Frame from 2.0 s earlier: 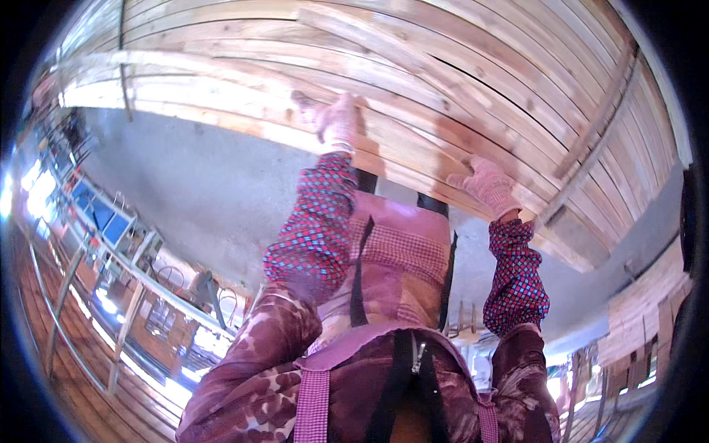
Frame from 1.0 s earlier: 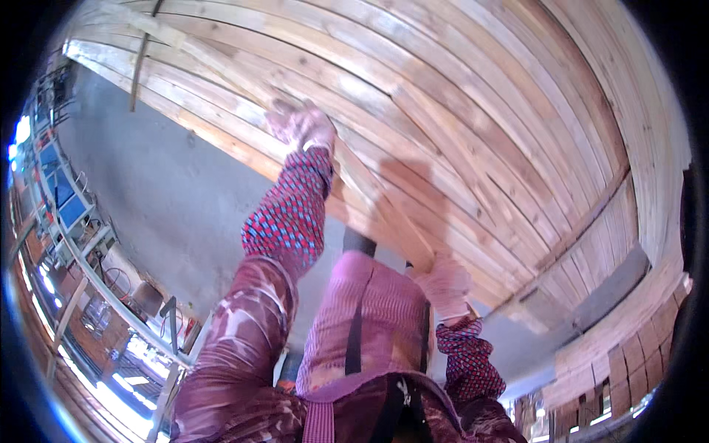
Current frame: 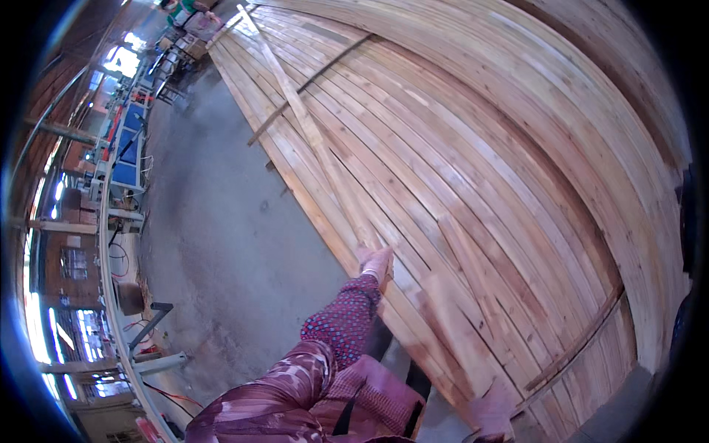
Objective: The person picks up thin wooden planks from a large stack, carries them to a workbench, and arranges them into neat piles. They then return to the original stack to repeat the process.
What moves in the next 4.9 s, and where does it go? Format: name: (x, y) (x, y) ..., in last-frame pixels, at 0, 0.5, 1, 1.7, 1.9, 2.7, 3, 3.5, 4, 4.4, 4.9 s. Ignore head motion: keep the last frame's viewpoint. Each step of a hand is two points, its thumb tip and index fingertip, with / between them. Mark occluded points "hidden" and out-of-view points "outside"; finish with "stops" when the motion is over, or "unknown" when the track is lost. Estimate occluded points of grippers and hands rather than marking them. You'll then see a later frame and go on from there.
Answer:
long thin wooden plank: (316, 142) (345, 205) (364, 210) (353, 202) (354, 201) (340, 191) (363, 229) (364, 219) (358, 202) (349, 176) (367, 200)
short wooden plank: (460, 332) (472, 269) (480, 285) (480, 285) (480, 285) hidden hidden hidden hidden hidden hidden
short wooden plank: hidden hidden hidden hidden hidden (473, 276) (484, 290) stops
left hand: (392, 247)/(379, 247) (427, 351)/(429, 346) (389, 233)/(362, 218) (381, 233)/(360, 219) (382, 236)/(356, 225) (400, 280)/(386, 273) (434, 375)/(433, 369) (397, 245)/(369, 237) (396, 246)/(369, 235) (407, 257)/(394, 255) (421, 332)/(419, 321)
right hand: (473, 395)/(494, 383) (467, 327)/(489, 309) (433, 367)/(442, 360) (421, 356)/(437, 351) (423, 359)/(438, 348) (481, 332)/(502, 313) (440, 344)/(457, 327) (433, 368)/(446, 370) (415, 366)/(435, 359) (435, 376)/(453, 363) (431, 360)/(451, 345)

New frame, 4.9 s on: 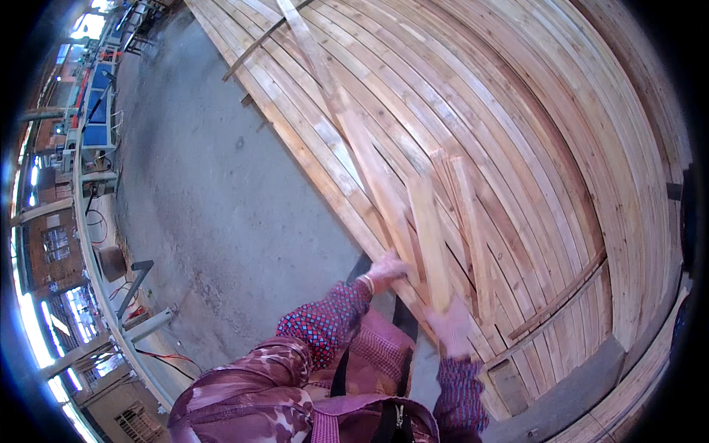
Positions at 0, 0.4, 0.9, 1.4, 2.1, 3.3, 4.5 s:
long thin wooden plank: (354, 133) (358, 139) (351, 117) (348, 127) (344, 132) (370, 116) (358, 126)
short wooden plank: (430, 241) (406, 246) (406, 281) (399, 265) (473, 227) (478, 240) (478, 240)
left hand: (409, 273)/(406, 261) (379, 251)/(373, 241) (382, 171)/(355, 157) (373, 166)/(344, 150) (384, 199)/(373, 195) (396, 164)/(371, 155) (401, 232)/(393, 222)
right hand: (423, 303)/(442, 288) (416, 309)/(433, 292) (418, 323)/(439, 307) (417, 317)/(435, 302) (472, 291)/(493, 279) (410, 309)/(426, 311) (432, 326)/(453, 311)

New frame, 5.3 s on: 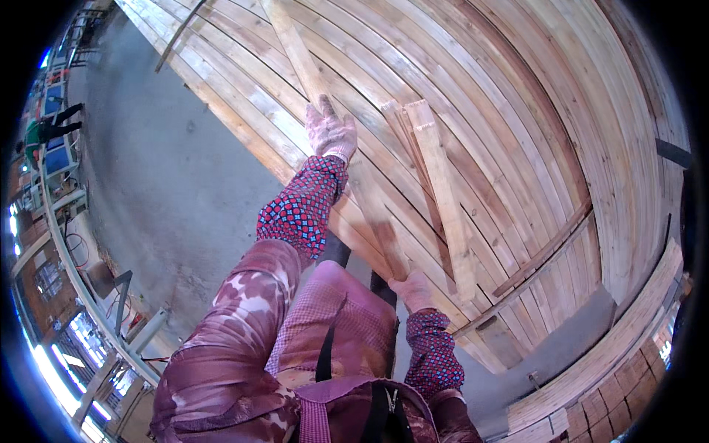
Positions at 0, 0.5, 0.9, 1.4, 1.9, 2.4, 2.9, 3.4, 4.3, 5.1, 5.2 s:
long thin wooden plank: (323, 111) (330, 115) (316, 112) (263, 82) (263, 90) (294, 128) (323, 151) (328, 153) (313, 123) (280, 132) (283, 133)
small bunch of short wooden planks: (377, 221) (374, 227) (375, 237) (373, 224) (382, 235) (400, 181) (405, 193) stops
left hand: (350, 115)/(318, 99) (352, 125)/(327, 105) (343, 126)/(317, 120) (308, 117)/(292, 114) (308, 120)/(298, 118) (355, 230)/(354, 225) (333, 219)/(326, 207) (356, 166)/(319, 149) (347, 161)/(308, 150) (334, 172)/(314, 170) (336, 176)/(321, 174)
right hand: (391, 282)/(406, 270) (382, 292)/(400, 273) (389, 303)/(406, 287) (393, 285)/(410, 264) (400, 296)/(415, 276) (410, 243)/(434, 223) (375, 293)/(390, 283) (375, 285)/(389, 278) (370, 294)/(390, 286) (385, 315)/(402, 297) (387, 313)/(403, 296)

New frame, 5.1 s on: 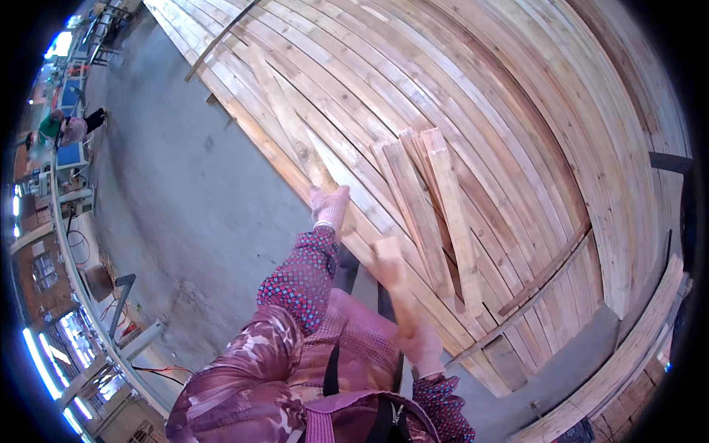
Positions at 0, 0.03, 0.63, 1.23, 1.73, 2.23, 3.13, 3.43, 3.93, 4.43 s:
long thin wooden plank: (305, 150) (307, 152) (337, 172) (336, 180) (337, 184) (358, 180) (350, 184) (351, 195) hidden hidden
small bunch of short wooden planks: (417, 216) (417, 216) (417, 216) (417, 216) (417, 216) (417, 216) (386, 217) (384, 218) (389, 223) (393, 233)
left hand: (353, 191)/(333, 189) (355, 195)/(339, 194) (338, 212)/(337, 210) (340, 149)/(313, 140) (340, 149)/(312, 141) (369, 212)/(367, 206) (370, 217)/(359, 219) (377, 241)/(369, 243) (402, 232)/(367, 230) (434, 225)/(399, 204)
right hand: (396, 328)/(412, 312) (398, 326)/(414, 311) (370, 268)/(382, 258) (376, 294)/(390, 283) (379, 291)/(395, 288) (389, 282)/(403, 272) (396, 260)/(409, 240) (391, 262)/(410, 237) (398, 257)/(415, 237) (448, 233)/(474, 217)

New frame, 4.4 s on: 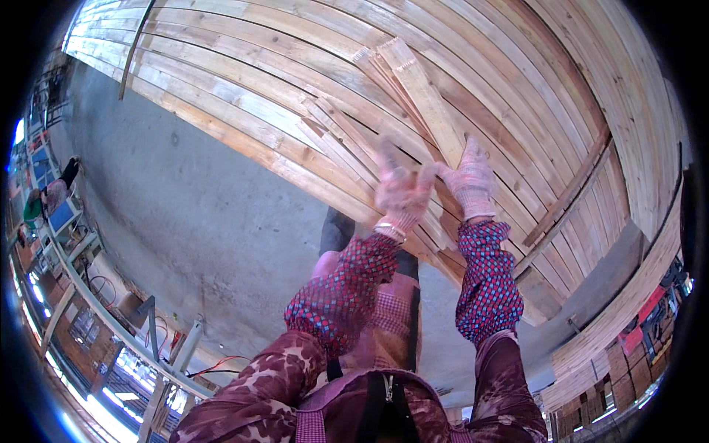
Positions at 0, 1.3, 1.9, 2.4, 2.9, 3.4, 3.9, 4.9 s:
bundle of short finger-jointed planks: (445, 133) (458, 122) (403, 174) (406, 181) (407, 190) (524, 215) (479, 206) (81, 185)
left hand: (424, 159)/(374, 143) (421, 183)/(373, 166) (399, 199)/(357, 172) (447, 180)/(462, 142) (412, 191)/(434, 161) (481, 241)/(516, 171) (358, 164)/(356, 129) (92, 258)/(73, 227)
right hand: (445, 163)/(471, 137) (456, 150)/(484, 112) (428, 191)/(445, 154) (425, 219)/(385, 215) (428, 216)/(391, 206) (517, 225)/(520, 193) (449, 192)/(460, 161) (100, 189)/(105, 170)

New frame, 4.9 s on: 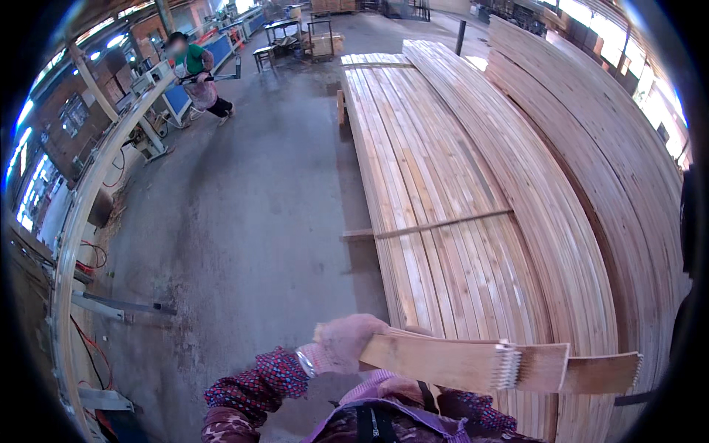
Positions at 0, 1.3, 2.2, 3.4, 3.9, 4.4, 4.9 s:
bundle of short finger-jointed planks: (465, 363) (328, 80) (301, 40) (275, 33) (258, 31) (252, 30) (248, 27)
left hand: (374, 366)/(385, 329) (286, 85)/(285, 81) (281, 48)/(280, 45) (259, 39)/(257, 38) (244, 37)/(243, 37) (239, 36)/(239, 36) (237, 34)/(236, 34)
right hand: (413, 341)/(409, 325) (306, 93)/(301, 98) unknown

